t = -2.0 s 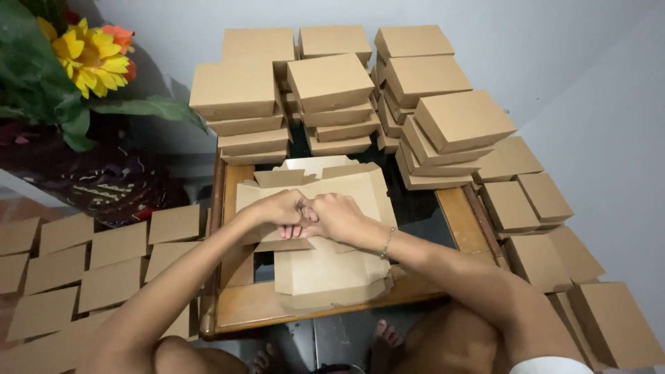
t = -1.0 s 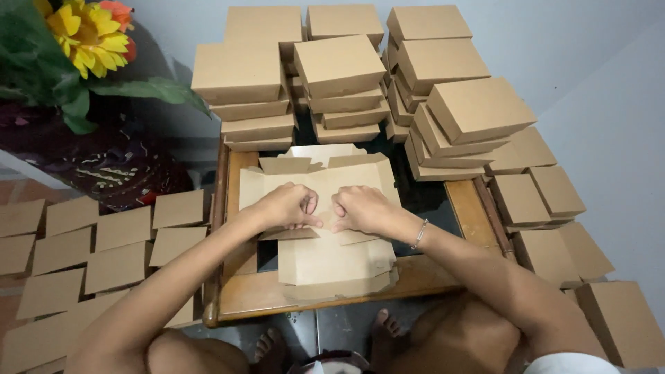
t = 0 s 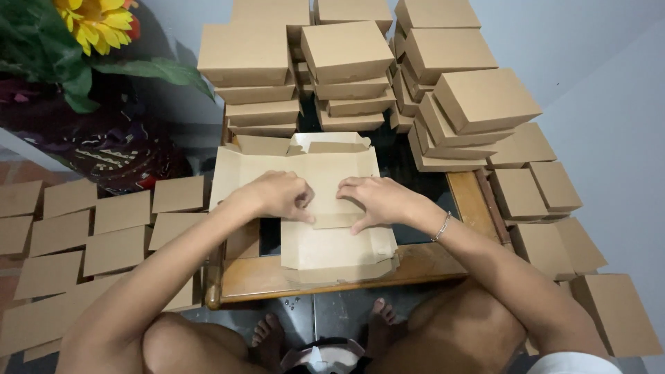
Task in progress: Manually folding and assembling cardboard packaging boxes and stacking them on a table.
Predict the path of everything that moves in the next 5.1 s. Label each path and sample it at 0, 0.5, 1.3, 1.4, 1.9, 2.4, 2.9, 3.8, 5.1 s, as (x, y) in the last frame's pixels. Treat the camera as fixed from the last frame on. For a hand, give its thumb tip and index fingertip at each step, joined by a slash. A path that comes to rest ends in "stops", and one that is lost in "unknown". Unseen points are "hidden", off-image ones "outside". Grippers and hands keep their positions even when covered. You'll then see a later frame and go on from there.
left hand: (309, 220)/(298, 212) (324, 227)/(317, 220) (316, 204)/(319, 203) (319, 207)/(319, 203) (322, 210)/(306, 196) (322, 210)/(306, 196) (315, 193)/(305, 196) (309, 186)/(305, 190) (318, 188)/(306, 193)
right hand: (354, 233)/(338, 196) (353, 224)/(351, 210) (357, 211)/(360, 200) (356, 212)/(360, 200) (356, 213)/(360, 197) (343, 216)/(353, 200) (331, 214)/(344, 198) (310, 212)/(329, 197) (359, 215)/(366, 194)

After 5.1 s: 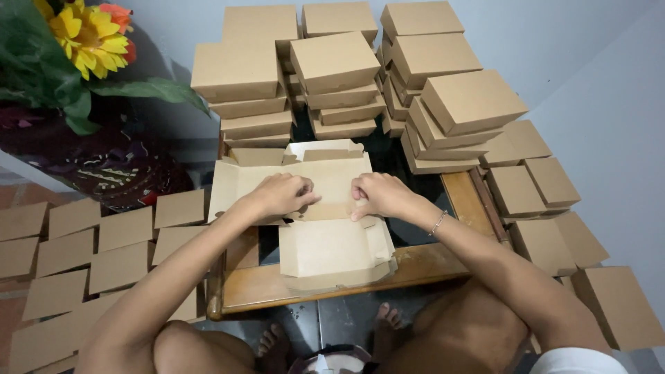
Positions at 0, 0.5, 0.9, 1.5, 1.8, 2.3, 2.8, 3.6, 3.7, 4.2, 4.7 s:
flat unfolded cardboard box blank with creased flaps: (292, 188) (288, 192) (264, 193) stops
left hand: (313, 197)/(302, 203) (333, 219)/(326, 221) (308, 216)/(305, 216) (327, 207)/(320, 221) (337, 214)/(327, 216) stops
right hand: (356, 222)/(362, 201) (350, 226)/(357, 203) (349, 235)/(339, 209) (345, 223)/(344, 210) (342, 214)/(348, 208) (347, 213)/(354, 206) (349, 213)/(355, 208) (347, 217)/(351, 211) (348, 216)/(351, 211) (343, 220)/(346, 212) (341, 222)/(350, 213)

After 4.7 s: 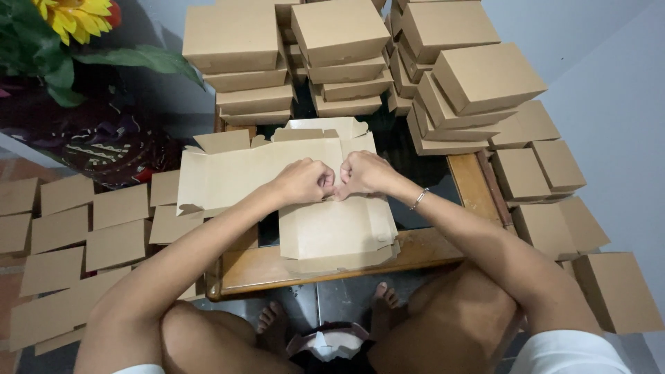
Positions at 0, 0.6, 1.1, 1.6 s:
left hand: (332, 193)/(322, 194) (336, 188)/(323, 194) (314, 210)/(311, 192) (247, 196)/(247, 192)
right hand: (341, 202)/(350, 192) (350, 197)/(365, 184) (359, 192)/(371, 185) (355, 191)/(365, 184)

